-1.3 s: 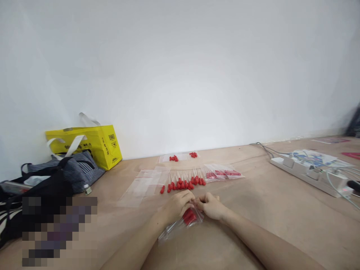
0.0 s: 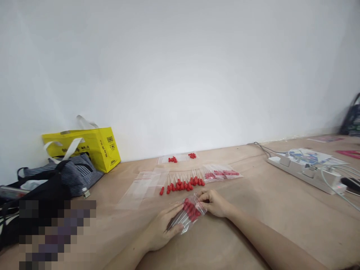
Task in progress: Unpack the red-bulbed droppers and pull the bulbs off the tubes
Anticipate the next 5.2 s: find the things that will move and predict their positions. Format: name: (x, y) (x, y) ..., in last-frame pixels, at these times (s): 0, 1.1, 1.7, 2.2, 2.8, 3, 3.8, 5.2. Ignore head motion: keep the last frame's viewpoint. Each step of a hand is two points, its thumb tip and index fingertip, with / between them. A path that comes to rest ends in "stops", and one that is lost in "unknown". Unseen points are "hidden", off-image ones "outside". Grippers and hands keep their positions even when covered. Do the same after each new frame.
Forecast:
bunch of red-bulbed droppers: (190, 217) (188, 218) (187, 219) (189, 220) (197, 210) (201, 207) (205, 171) (196, 179)
left hand: (183, 227)/(187, 205) (184, 237)/(186, 205) stops
right hand: (196, 207)/(198, 212) (200, 226)/(198, 212) (199, 226)/(196, 212) (200, 230)/(196, 218) (205, 215)/(200, 205) (209, 211)/(204, 200) (205, 171)/(206, 170) (196, 211)/(196, 213)

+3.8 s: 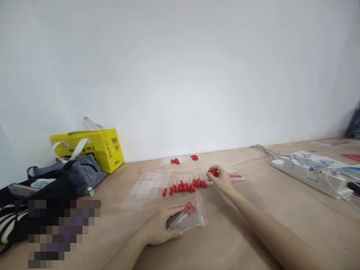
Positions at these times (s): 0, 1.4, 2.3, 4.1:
bunch of red-bulbed droppers: (208, 173) (199, 180) stops
bunch of red-bulbed droppers: (184, 214) (185, 213) (190, 219) (169, 187)
left hand: (183, 236)/(187, 208) (183, 228)/(186, 208) (184, 230)/(187, 210) (175, 175)/(174, 175)
right hand: (208, 172)/(209, 172) (199, 213)/(198, 215) (195, 225)/(199, 217) (206, 202)/(200, 199)

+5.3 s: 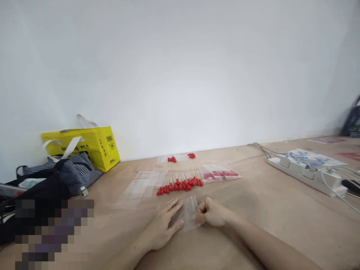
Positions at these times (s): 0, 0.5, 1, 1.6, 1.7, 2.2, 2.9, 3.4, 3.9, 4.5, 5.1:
clear zip bag: (183, 214) (163, 209) (129, 200) (121, 208) stops
clear zip bag: (221, 175) (221, 175) (221, 175) (216, 175) (216, 174) (195, 201) (177, 221) (181, 221) stops
bunch of red-bulbed droppers: hidden hidden hidden hidden hidden (198, 193) (179, 212) (186, 216) (187, 217) stops
bunch of red-bulbed droppers: hidden hidden hidden hidden hidden (198, 206) (182, 226) (187, 226) stops
left hand: (183, 222)/(183, 204) (157, 196)/(156, 193) (125, 188)/(121, 186) (161, 203)/(158, 192) (161, 204)/(156, 191) (160, 195)/(162, 188) (166, 206)/(167, 202) (189, 205)/(198, 205) (190, 207)/(200, 207) (189, 207)/(195, 213) (193, 211)/(197, 214)
right hand: (191, 220)/(203, 224) (193, 209)/(193, 209) (202, 197)/(202, 200) (219, 174)/(218, 178) (220, 171)/(219, 174) (204, 180)/(205, 186) (196, 209)/(194, 205) (198, 212)/(195, 199) (197, 219)/(192, 206) (196, 222)/(196, 202) (195, 223)/(198, 205)

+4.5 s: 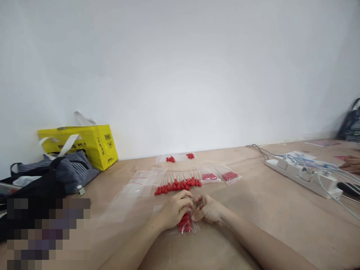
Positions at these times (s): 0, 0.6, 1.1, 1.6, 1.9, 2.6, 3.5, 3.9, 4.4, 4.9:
right hand: (193, 222)/(194, 203) (192, 223)/(195, 205) (191, 222)/(192, 205) (194, 218)/(189, 207) (194, 217)/(189, 207) (193, 217)/(189, 210) (193, 215)/(191, 201) (195, 213)/(190, 211) (194, 211)/(194, 213) (192, 209)/(194, 213)

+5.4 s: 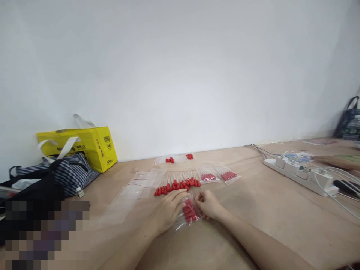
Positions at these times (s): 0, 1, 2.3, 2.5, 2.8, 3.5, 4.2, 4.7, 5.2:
bunch of red-bulbed droppers: (186, 208) (185, 206) (209, 195) (216, 178) (201, 174) (196, 180) stops
left hand: (183, 206)/(189, 199) (176, 222)/(181, 205) stops
right hand: (197, 207)/(196, 205) (189, 212)/(186, 212) (213, 191)/(214, 187) (219, 176)/(221, 175) (201, 174)/(200, 174) (199, 185)/(196, 177) (202, 212)/(198, 213) (197, 212)/(196, 212) (192, 210)/(193, 211)

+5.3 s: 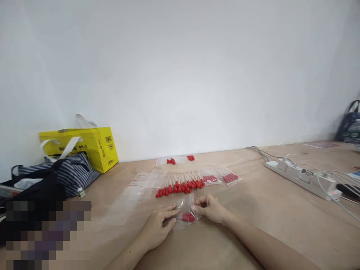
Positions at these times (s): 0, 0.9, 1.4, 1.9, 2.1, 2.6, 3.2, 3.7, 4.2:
bunch of red-bulbed droppers: (184, 218) (189, 215) (194, 207) (210, 180) (180, 199) (162, 188) hidden hidden (163, 189)
left hand: (174, 220)/(182, 210) (176, 223)/(183, 208) (176, 223)/(182, 208) (177, 206)/(181, 205) (184, 194)/(186, 201) (166, 177)/(166, 178) unknown
right hand: (191, 212)/(193, 214) (199, 219)/(194, 216) (198, 215)/(196, 213) (213, 184)/(211, 181) (191, 210)/(181, 210) (196, 207)/(188, 201) (196, 199)/(199, 198) (194, 216)/(194, 201) (193, 210)/(189, 208)

